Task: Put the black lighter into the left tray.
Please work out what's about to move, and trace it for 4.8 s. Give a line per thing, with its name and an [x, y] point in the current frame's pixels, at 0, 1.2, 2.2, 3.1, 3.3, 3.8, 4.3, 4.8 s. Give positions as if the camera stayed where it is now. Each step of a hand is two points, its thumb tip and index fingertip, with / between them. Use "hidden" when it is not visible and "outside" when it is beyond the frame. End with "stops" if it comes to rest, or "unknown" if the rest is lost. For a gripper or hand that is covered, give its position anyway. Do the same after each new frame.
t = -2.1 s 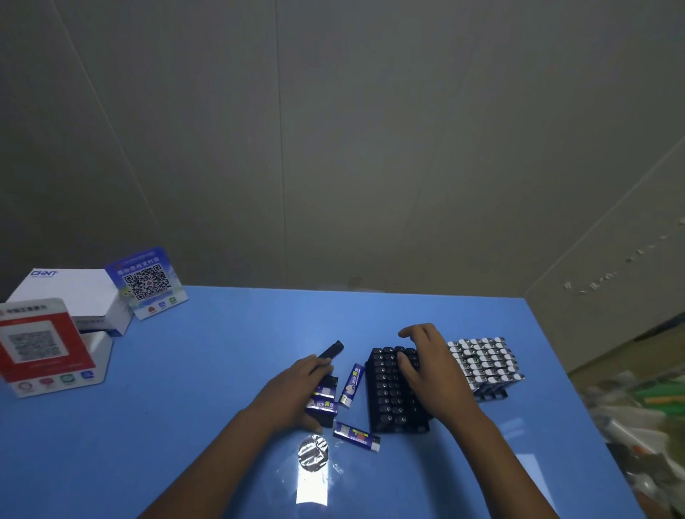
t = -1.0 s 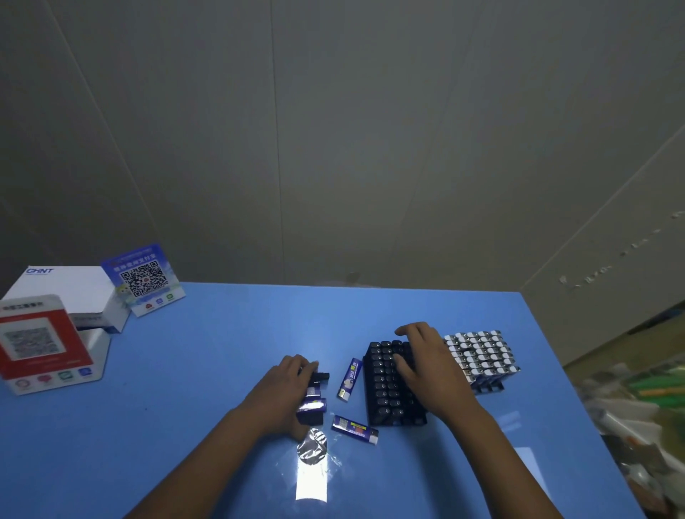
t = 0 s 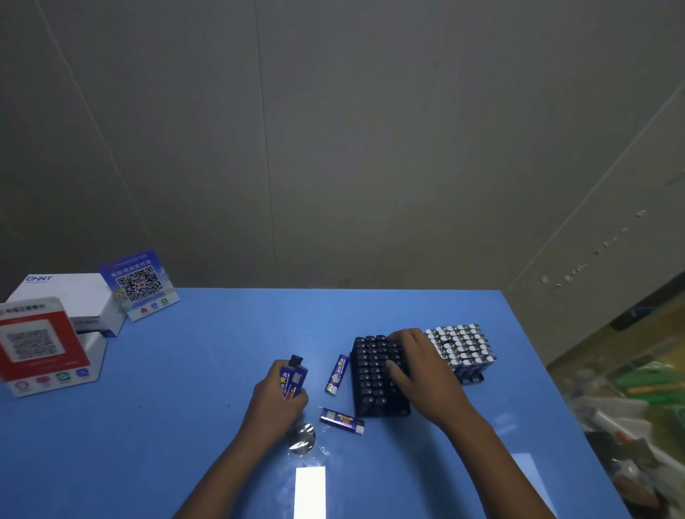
black lighter: [294, 363] [447, 463] [418, 391] [394, 401] hidden hidden hidden hidden
blue printed lighter: [294, 382] [438, 506] [364, 443] [353, 433] [360, 431] [395, 446] [463, 495] [589, 511]
blue printed lighter: [285, 378] [418, 496] [352, 436] [342, 428] [348, 426] [378, 439] outside outside
left hand: [302, 391]/[300, 372] [439, 514]/[442, 460] [372, 450]/[366, 412] [369, 434]/[358, 402] [382, 432]/[363, 401] [406, 450]/[401, 421] outside/[405, 499] outside
right hand: [388, 358]/[389, 341] [462, 445]/[452, 448] [411, 400]/[425, 397] [396, 407]/[404, 411] [398, 400]/[401, 398] [403, 447]/[404, 429] [474, 487]/[480, 487] outside/[577, 451]

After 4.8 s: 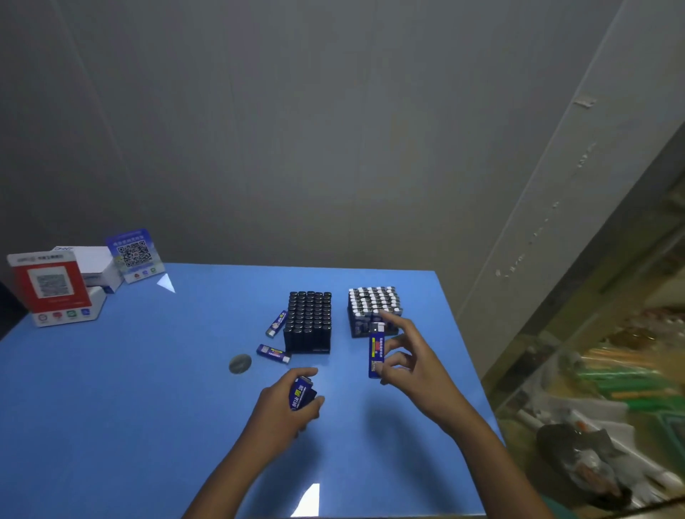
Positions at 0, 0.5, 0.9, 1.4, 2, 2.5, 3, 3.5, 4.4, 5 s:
blue printed lighter: [377, 350] [431, 346] [405, 323] [382, 310] [369, 317] [370, 319] hidden hidden hidden hidden
blue printed lighter: [299, 393] [364, 377] [350, 359] [340, 331] [332, 333] [336, 330] [362, 330] [406, 343] [438, 306] [395, 310]
black lighter: hidden hidden hidden hidden hidden hidden hidden hidden [386, 345] [356, 332]
black lighter: hidden hidden hidden hidden hidden hidden hidden hidden [396, 352] [364, 338]
left hand: [322, 397]/[318, 372] [386, 377]/[380, 356] [370, 359]/[362, 340] [358, 332]/[351, 315] [350, 333]/[344, 316] [356, 331]/[347, 315] [388, 335]/[371, 314] [428, 353]/[411, 331] [412, 350]/[392, 327] [378, 340]/[365, 319]
right hand: [377, 364]/[378, 317] [433, 337]/[437, 326] [408, 318]/[417, 319] [387, 308]/[385, 303] [376, 316]/[382, 315] [378, 319]/[376, 320] [385, 313]/[384, 312] [411, 341]/[411, 329] [437, 320]/[433, 282] [399, 311]/[398, 305]

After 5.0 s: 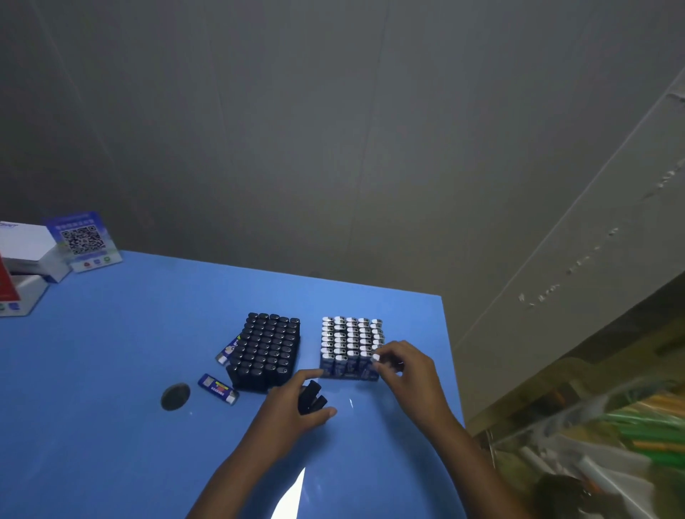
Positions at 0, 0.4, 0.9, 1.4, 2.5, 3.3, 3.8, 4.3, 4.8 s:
blue printed lighter: [370, 365] [356, 365] [351, 363] [353, 365] hidden hidden hidden hidden hidden
black lighter: [309, 394] [302, 391] [298, 389] [306, 392] [347, 474] [272, 416] [273, 394] [274, 379] [269, 376]
black lighter: [318, 405] [310, 401] [306, 400] [314, 403] [349, 488] [195, 481] [189, 450] [207, 424] [209, 413]
left hand: [336, 412]/[326, 374] [328, 409]/[319, 371] [324, 409]/[315, 371] [334, 412]/[323, 374] [380, 498]/[363, 438] [215, 503]/[215, 432] [208, 465]/[209, 413] [226, 432]/[223, 391] [222, 427]/[222, 384]
right hand: [375, 366]/[375, 360] [363, 367]/[366, 362] [358, 365]/[362, 368] [361, 367]/[362, 374] [352, 468]/[351, 454] [289, 419]/[292, 408] [282, 394]/[282, 386] [273, 383]/[272, 377] [271, 384]/[266, 378]

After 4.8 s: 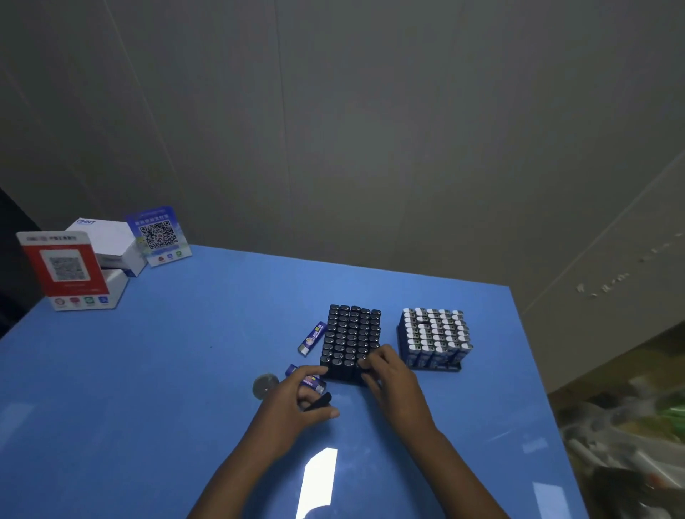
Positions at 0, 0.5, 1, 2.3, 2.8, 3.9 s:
black lighter: [320, 402] [340, 398] [362, 397] [376, 362] hidden hidden
blue printed lighter: [306, 379] [306, 379] [306, 379] [306, 379] [311, 381] [285, 367]
blue printed lighter: [312, 338] [312, 338] [312, 338] [312, 338] [313, 334] [290, 344]
left hand: [336, 416]/[328, 374] [354, 418]/[350, 368] [358, 402]/[350, 359] [306, 409]/[295, 359] [314, 380]/[311, 330] [279, 378]/[275, 354]
right hand: [366, 374]/[363, 368] [355, 399]/[347, 386] [377, 386]/[376, 381] [370, 364]/[377, 366] [381, 325]/[381, 330] [376, 321]/[373, 325]

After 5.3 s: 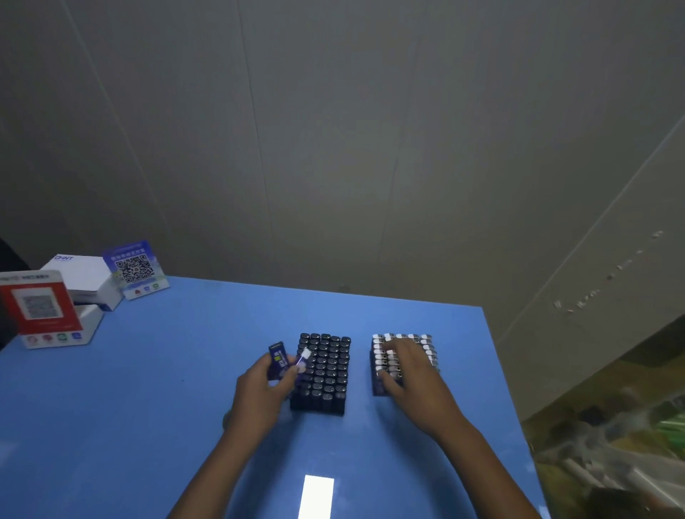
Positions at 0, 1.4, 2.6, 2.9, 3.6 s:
blue printed lighter: [300, 363] [432, 380] hidden hidden hidden
blue printed lighter: [279, 358] [395, 389] [420, 381] [435, 381] [441, 381]
left hand: [299, 366]/[296, 363] [404, 396]/[397, 385] [415, 389]/[407, 385] [424, 391]/[418, 383] [397, 378]/[373, 340]
right hand: [383, 369]/[383, 351] [441, 381]/[449, 378] [438, 391]/[439, 378] [453, 383]/[457, 375] [447, 383]/[451, 377]

